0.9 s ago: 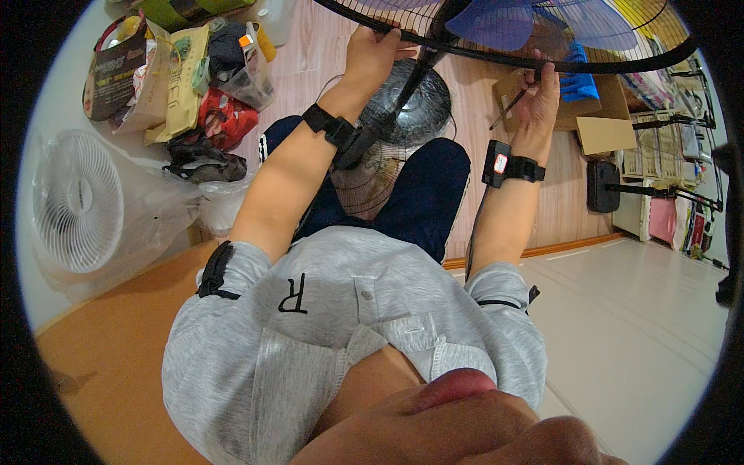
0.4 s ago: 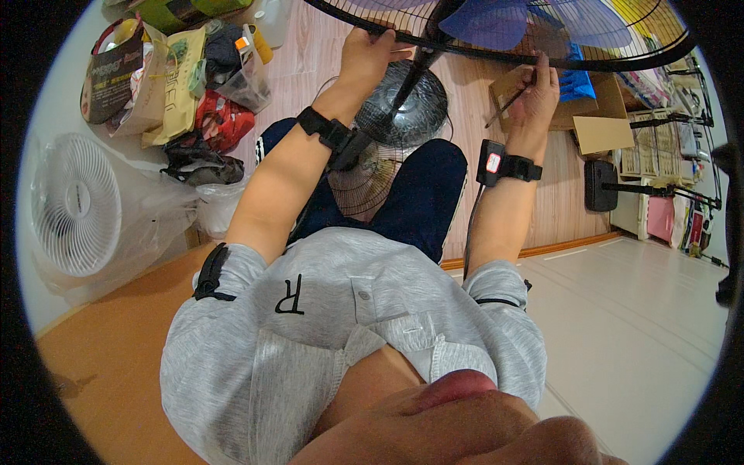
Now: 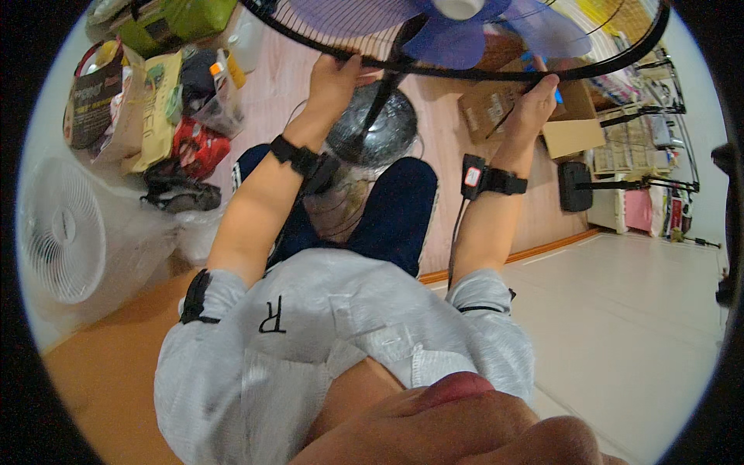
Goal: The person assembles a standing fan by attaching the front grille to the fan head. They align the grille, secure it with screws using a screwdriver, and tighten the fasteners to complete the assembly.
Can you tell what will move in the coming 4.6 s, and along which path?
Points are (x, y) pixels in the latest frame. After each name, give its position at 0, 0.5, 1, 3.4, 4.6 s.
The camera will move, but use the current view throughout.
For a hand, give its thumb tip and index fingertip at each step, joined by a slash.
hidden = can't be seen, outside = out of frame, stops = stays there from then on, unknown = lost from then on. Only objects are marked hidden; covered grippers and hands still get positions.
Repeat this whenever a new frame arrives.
screwdriver with reddish-brown handle: (527, 99) (608, 82) (625, 69) hidden hidden
black fan grille rim ring: (453, 72) (451, 70) (448, 69) (432, 68) (452, 81)
left hand: (359, 56)/(363, 51) (356, 55)/(360, 51) (356, 55)/(360, 49) outside unknown
right hand: (556, 74)/(537, 58) (617, 62)/(606, 53) (626, 51)/(621, 43) unknown

